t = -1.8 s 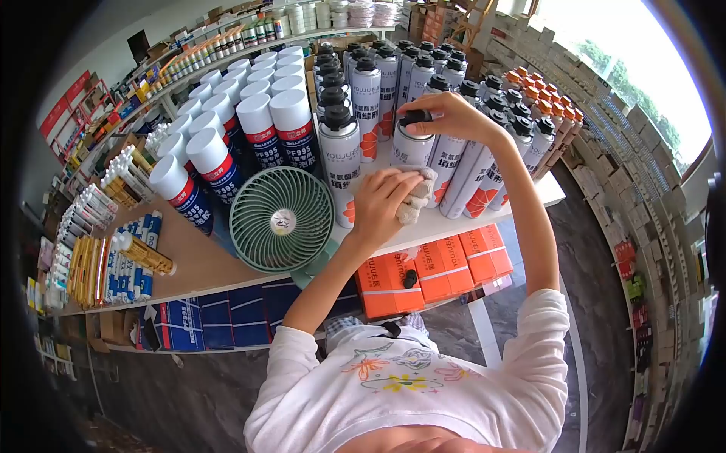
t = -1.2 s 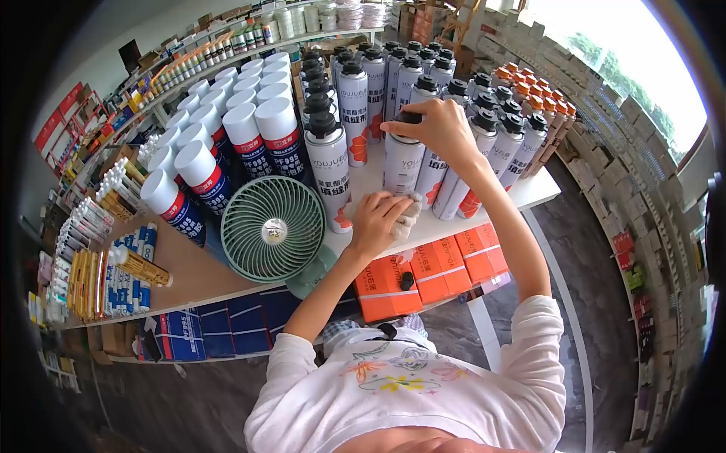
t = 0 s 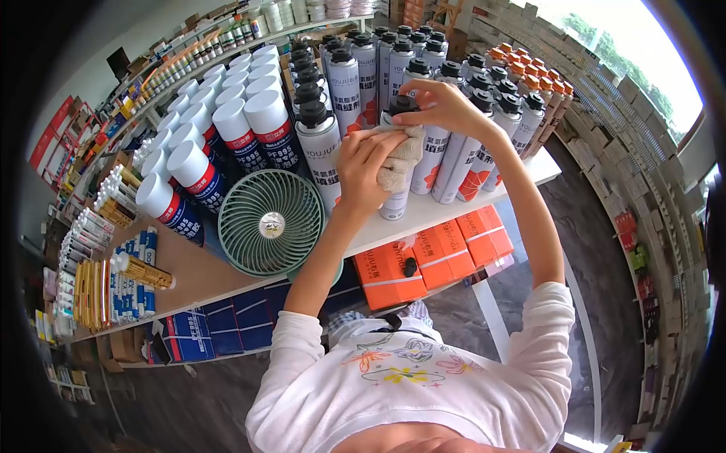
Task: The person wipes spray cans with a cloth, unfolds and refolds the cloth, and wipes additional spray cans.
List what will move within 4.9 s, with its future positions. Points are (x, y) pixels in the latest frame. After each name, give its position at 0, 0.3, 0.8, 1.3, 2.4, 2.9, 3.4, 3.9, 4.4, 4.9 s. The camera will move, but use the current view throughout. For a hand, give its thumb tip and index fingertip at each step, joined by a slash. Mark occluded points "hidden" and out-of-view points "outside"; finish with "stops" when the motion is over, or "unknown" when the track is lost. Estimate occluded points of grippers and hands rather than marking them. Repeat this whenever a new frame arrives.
off-white cloth: (400, 161) (395, 194) (398, 208) (388, 197) (400, 185) (405, 180) (403, 164) (395, 227) (385, 224) (385, 224)
left hand: (404, 158)/(405, 136) (395, 191)/(395, 173) (394, 213)/(397, 193) (387, 203)/(387, 177) (401, 186)/(403, 167) (411, 181)/(415, 164) (407, 167)/(416, 150) (393, 233)/(404, 215) (408, 155)/(393, 130) (420, 153)/(390, 129)
right hand: (398, 125)/(404, 101) (395, 120)/(408, 94) (383, 119)/(413, 99) (395, 118)/(377, 103) (391, 114)/(402, 92) (392, 109)/(415, 96) (395, 107)/(416, 95) (397, 110)/(415, 95) (430, 157)/(429, 149) (397, 169)/(418, 133)

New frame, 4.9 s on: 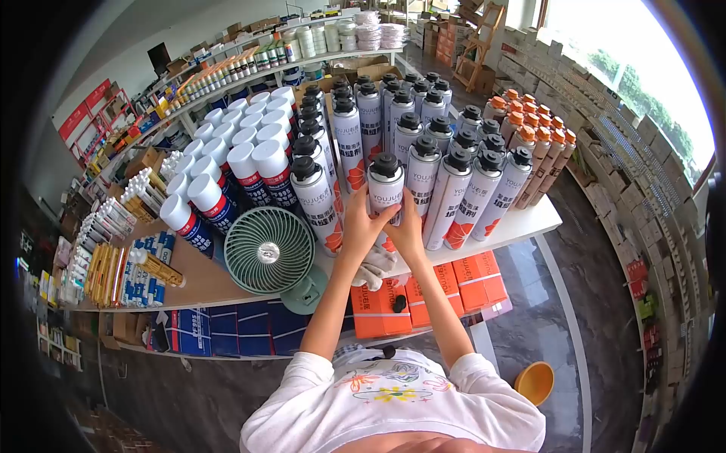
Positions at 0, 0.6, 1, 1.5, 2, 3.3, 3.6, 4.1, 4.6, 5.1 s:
white spray can with black top: (386, 202) (388, 203) (374, 191) (351, 168) (349, 166) stops
white spray can with black top: (370, 122) (370, 122) (370, 122) (370, 122) (370, 122) (370, 130) (371, 132) (374, 137) (379, 154) (381, 187)
left hand: (397, 207)/(373, 182) (399, 191)/(383, 142) (381, 177)/(368, 143) (354, 149)/(346, 117) (351, 145)/(346, 115) (378, 108)/(368, 87) (370, 118)/(368, 92) (376, 132)/(376, 104) (378, 149)/(377, 124) (378, 178)/(381, 147)
right hand: (378, 218)/(400, 186) (375, 217)/(399, 192) (368, 203)/(402, 167) (370, 225)/(387, 198) (367, 230)/(380, 209) (368, 224)/(379, 206) (368, 223)/(379, 206) (368, 224)/(375, 210) (373, 224)/(383, 208) (367, 222)/(397, 193)

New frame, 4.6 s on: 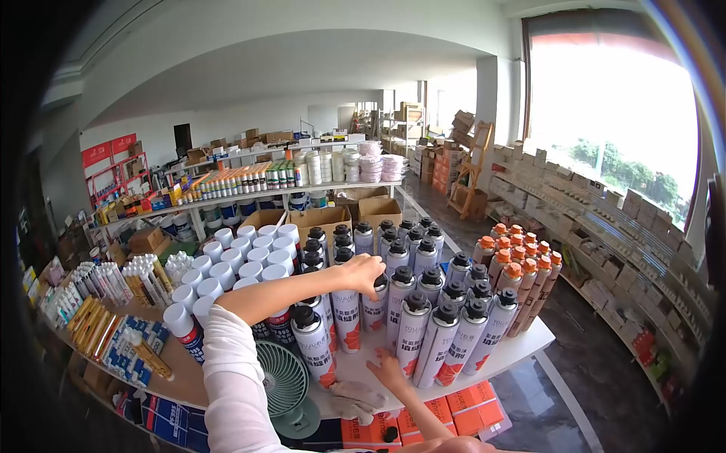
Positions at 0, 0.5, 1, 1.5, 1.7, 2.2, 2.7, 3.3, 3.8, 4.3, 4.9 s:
off-white cloth: (355, 400) (355, 400) (355, 400) (355, 400) (363, 400) (370, 400) (355, 408) (358, 399) (351, 391) (382, 393) (365, 398)
white spray can with black top: (374, 304) (375, 337) (370, 341) (375, 331) stops
left hand: (374, 299)/(374, 274) (372, 328)/(376, 299) (367, 331)/(382, 276) (380, 372)/(388, 339) (358, 417)/(366, 394) (355, 402)/(358, 392) (343, 409)/(342, 394) (352, 405)/(349, 400) (356, 397)/(342, 391) (370, 397)/(371, 392) (325, 369)/(326, 367)
right hand: (366, 364)/(376, 350) (360, 364)/(390, 339) (363, 364)/(388, 346) (372, 378)/(396, 356) (374, 406)/(395, 386) (374, 403)/(392, 389) (368, 413)/(374, 396) (364, 397)/(370, 391) (370, 401)/(379, 384) (379, 397)/(378, 400) (407, 387)/(408, 385)

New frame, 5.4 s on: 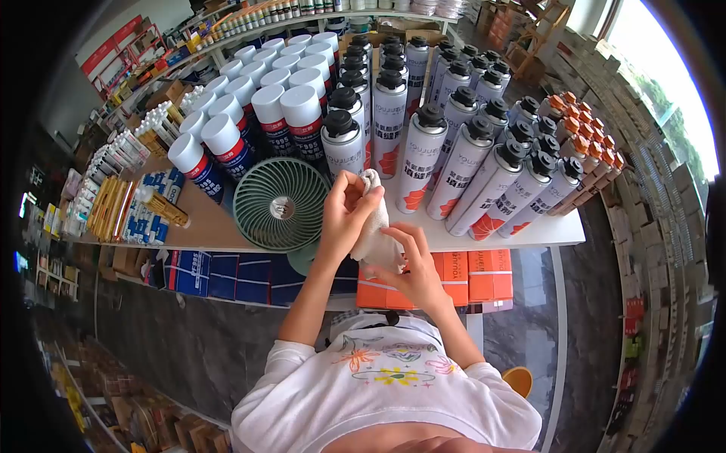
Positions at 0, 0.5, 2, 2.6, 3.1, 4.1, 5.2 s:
off-white cloth: (377, 230) (386, 235) (399, 229) (408, 216) (402, 234) (380, 216) (392, 226)
left hand: (379, 189)/(366, 193) (381, 219)/(396, 195) (341, 196)/(334, 194) (424, 241)/(417, 234) (400, 197)/(396, 197) (390, 157)/(393, 158) (396, 188)/(404, 188)
right hand: (368, 278)/(385, 228) (369, 257)/(397, 213) (463, 210)/(459, 200) (432, 195)/(430, 183) (439, 207)/(437, 202) (398, 236)/(401, 217) (447, 210)/(441, 206)

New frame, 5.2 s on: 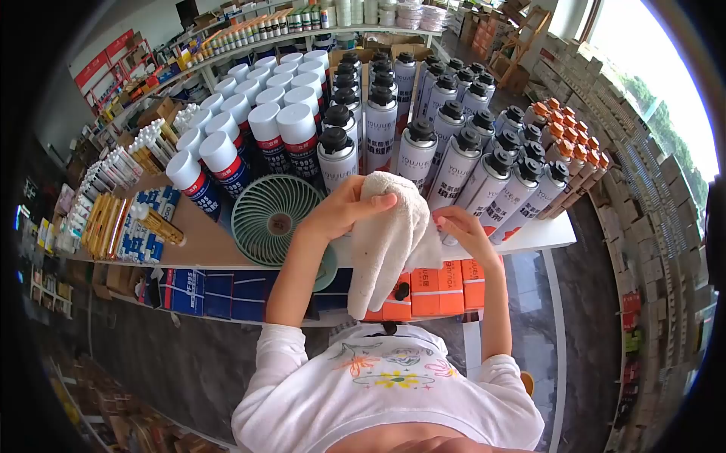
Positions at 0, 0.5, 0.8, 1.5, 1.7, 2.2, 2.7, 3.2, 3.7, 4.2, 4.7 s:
off-white cloth: (390, 236) (378, 208) (379, 206) (398, 228) (402, 229) (380, 224) (370, 212) (360, 223) (382, 219) (383, 226) (397, 230)
left hand: (393, 199)/(399, 199) (334, 185)/(369, 161) (328, 182)/(361, 160) (324, 233)/(328, 224) (318, 233)/(326, 221) (346, 219)/(344, 172) (354, 195)/(354, 155) (307, 192)/(313, 179) (297, 208)/(297, 198) (292, 214)/(295, 204) (315, 237)/(310, 226)
right hand: (440, 220)/(434, 216) (404, 260)/(393, 260) (411, 232)/(404, 225) (480, 190)/(475, 197) (492, 181)/(485, 186) (464, 199)/(453, 205) (407, 240)/(390, 247) (437, 225)/(434, 232) (480, 185)/(480, 188) (483, 175)/(485, 194) (500, 165)/(496, 173)

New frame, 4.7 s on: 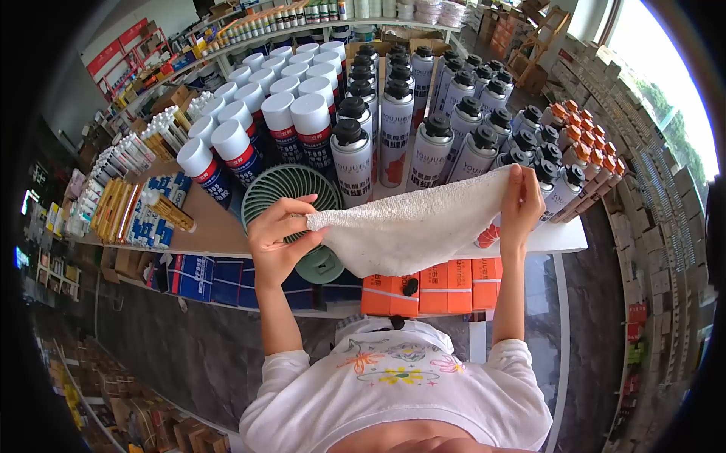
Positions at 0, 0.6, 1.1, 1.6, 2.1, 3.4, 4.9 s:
off-white cloth: (408, 226) (413, 231) (415, 236) (386, 251) (379, 243) (417, 225) (441, 260)
left hand: (325, 230)/(320, 219) (327, 244)/(323, 236) (322, 248)/(318, 244) (300, 234)/(298, 231) (271, 220)/(271, 209) (420, 247)/(423, 226) (419, 281)/(420, 269)
right hand: (517, 166)/(512, 174) (515, 166)/(511, 178) (510, 168)/(509, 173) (480, 202)/(471, 206) (472, 235)/(467, 207) (432, 217)/(432, 213) (449, 233)/(451, 224)

